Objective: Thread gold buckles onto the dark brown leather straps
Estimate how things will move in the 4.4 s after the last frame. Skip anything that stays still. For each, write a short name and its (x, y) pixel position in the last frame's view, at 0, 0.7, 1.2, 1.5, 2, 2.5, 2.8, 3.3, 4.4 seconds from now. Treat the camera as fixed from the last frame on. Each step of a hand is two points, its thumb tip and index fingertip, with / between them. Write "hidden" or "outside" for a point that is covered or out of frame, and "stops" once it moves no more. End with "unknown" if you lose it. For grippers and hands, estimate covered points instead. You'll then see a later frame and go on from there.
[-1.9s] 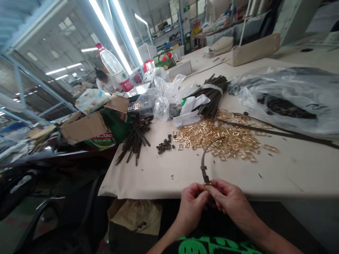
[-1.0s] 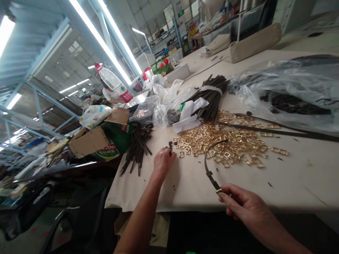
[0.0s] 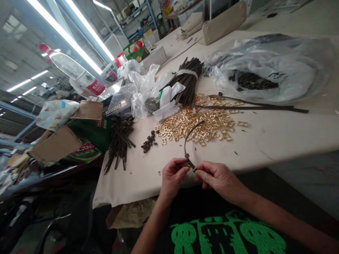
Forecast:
dark brown leather strap with gold buckle: (185, 148) (186, 148) (186, 149) (185, 149) (184, 149) (184, 149) (183, 150) (183, 150) (173, 152)
small dark leather keeper loop: (186, 163) (186, 164) (189, 166) (189, 168) (190, 169) stops
left hand: (189, 168)/(186, 161) (184, 164)/(186, 163) (190, 170)/(186, 166) (186, 167)/(187, 166) (191, 172)/(189, 167) (188, 170)/(188, 169) (190, 171)/(188, 171) (192, 174)/(189, 170) (186, 169)/(188, 172)
right hand: (196, 172)/(198, 179) (195, 172)/(196, 181) (198, 173)/(198, 180) (196, 172)/(197, 179) (197, 174)/(198, 180) (197, 174)/(197, 180) (198, 176)/(198, 182) (197, 176)/(198, 182) (194, 175)/(185, 172)

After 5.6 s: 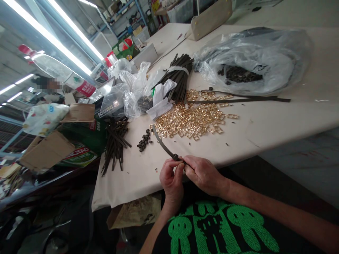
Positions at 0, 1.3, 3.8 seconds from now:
dark brown leather strap with gold buckle: (166, 148) (161, 156) (103, 126)
left hand: (181, 163)/(183, 166) (181, 168)/(184, 163) (103, 126)/(107, 128)
right hand: (185, 165)/(185, 170) (186, 168)/(181, 171) (201, 150)/(197, 151)

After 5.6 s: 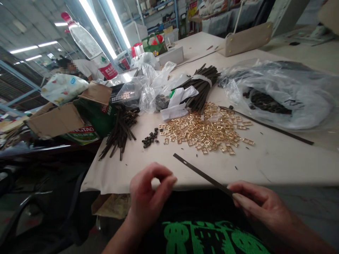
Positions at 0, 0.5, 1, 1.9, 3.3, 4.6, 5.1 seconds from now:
dark brown leather strap: (217, 184) (203, 202) (195, 203) (203, 188) (198, 196) (210, 177) (207, 177)
small dark leather keeper loop: hidden hidden hidden hidden hidden (161, 140) (183, 165)
left hand: (169, 180)/(166, 178) (166, 172)/(168, 163) (167, 176)/(170, 166) (175, 189)/(177, 192) (176, 170)/(175, 164) (164, 142)/(165, 142) (182, 163)/(183, 163)
right hand: (231, 195)/(227, 194) (214, 209)/(215, 212) (199, 207)/(199, 215) (208, 191)/(200, 186) (197, 195)/(195, 207) (200, 176)/(201, 185) (194, 171)/(192, 177)

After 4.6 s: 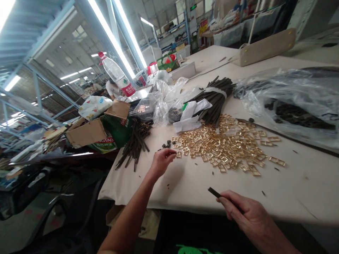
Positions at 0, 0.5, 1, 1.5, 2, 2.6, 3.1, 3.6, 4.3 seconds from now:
dark brown leather strap: (229, 202) (224, 200) (222, 213) (221, 246) (216, 244) (209, 229) (209, 220) (212, 208) (217, 208)
small dark leather keeper loop: (174, 153) (197, 184) (202, 204) (208, 241) (208, 239) hidden hidden hidden hidden
left hand: (176, 155)/(177, 155) (196, 181)/(197, 181) (200, 200)/(201, 201) (204, 240)/(206, 234) (206, 239)/(205, 230) (211, 228)/(209, 231) (204, 213)/(204, 218) (185, 178)/(185, 176) (181, 155)/(179, 155)
right hand: (218, 199)/(220, 210) (210, 192)/(208, 199) (214, 211)/(222, 228) (217, 246)/outside (210, 239)/outside (204, 225)/(215, 238) (208, 222)/(223, 241) (214, 212)/(223, 231) (218, 210)/(222, 225)

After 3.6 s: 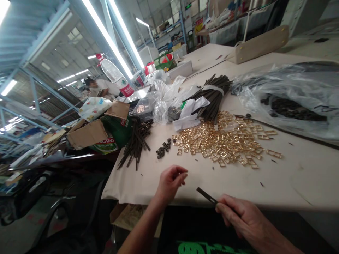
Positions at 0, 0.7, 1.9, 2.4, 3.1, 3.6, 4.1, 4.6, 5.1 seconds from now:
dark brown leather strap: (213, 201) (218, 201) (223, 197) (220, 204) (214, 198) (211, 197) (213, 193) (210, 196) (203, 194)
gold buckle: (180, 152) (180, 152) (194, 182) (196, 186) (209, 196) (206, 193) (213, 199) (214, 203) (209, 202)
left hand: (186, 174)/(186, 173) (182, 152)/(179, 152) (190, 182)/(187, 182) (195, 190)/(192, 190) (202, 199)/(207, 199) (199, 195)/(204, 196) (212, 203)/(207, 203) (215, 203)/(207, 200) (208, 199)/(202, 197)
right hand: (215, 205)/(225, 223) (219, 202)/(223, 217) (223, 200)/(229, 216) (217, 204)/(221, 217) (213, 199)/(213, 211) (213, 201)/(212, 212) (214, 197)/(214, 210) (212, 199)/(213, 213) (213, 204)/(217, 220)

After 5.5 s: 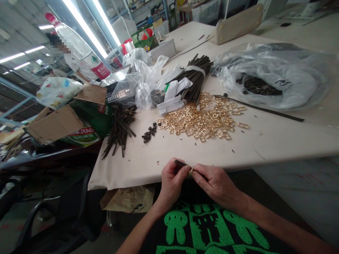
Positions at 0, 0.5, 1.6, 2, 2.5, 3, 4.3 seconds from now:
dark brown leather strap: (184, 165) (188, 171) (181, 136) (172, 139) (175, 142) (176, 141) (182, 134)
gold buckle: (191, 170) (192, 170) (181, 159) (180, 157) (182, 160) (183, 159) (192, 151)
small dark leather keeper loop: hidden hidden hidden (175, 145) (178, 147) (179, 147) (187, 141)
left hand: (189, 166)/(186, 169) (183, 166)/(188, 171) (180, 163)/(180, 166) (181, 159)/(181, 161) (182, 162)/(183, 164) (183, 162)/(184, 165) (165, 143)/(166, 147)
right hand: (192, 172)/(199, 182) (193, 170)/(204, 183) (183, 152)/(179, 154) (183, 165)/(178, 166) (181, 159)/(186, 163) (182, 161)/(188, 161) (188, 152)/(184, 154)

